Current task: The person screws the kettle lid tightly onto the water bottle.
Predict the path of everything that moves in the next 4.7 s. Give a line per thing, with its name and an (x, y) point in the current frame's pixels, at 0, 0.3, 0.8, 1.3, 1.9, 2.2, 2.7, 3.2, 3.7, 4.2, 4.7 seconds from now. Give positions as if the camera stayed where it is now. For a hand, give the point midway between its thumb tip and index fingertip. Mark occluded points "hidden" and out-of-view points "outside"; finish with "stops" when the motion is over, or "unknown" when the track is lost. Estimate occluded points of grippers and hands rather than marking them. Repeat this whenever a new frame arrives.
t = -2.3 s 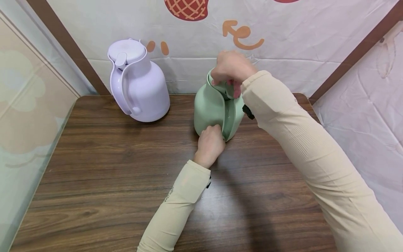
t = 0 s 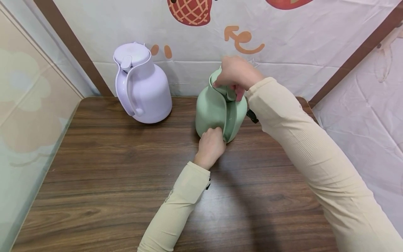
right hand: (213, 85) (215, 86) (225, 89) (241, 100) (235, 122) (231, 127) (230, 129) (230, 137) (230, 153) (232, 158) (231, 160)

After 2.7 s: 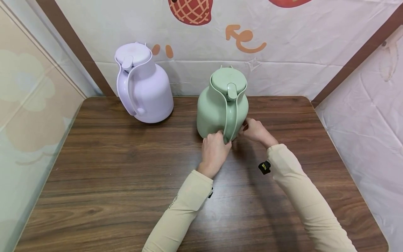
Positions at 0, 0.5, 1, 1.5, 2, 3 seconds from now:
green thermos kettle: (223, 111) (223, 111) (222, 110) (222, 110) (218, 107) (202, 98)
green kettle lid: (229, 80) (229, 80) (229, 80) (229, 80) (223, 76) (203, 66)
left hand: (217, 142) (218, 142) (215, 142) (215, 141) (209, 138) (196, 128)
right hand: (232, 129) (231, 137) (232, 153) (233, 158) stops

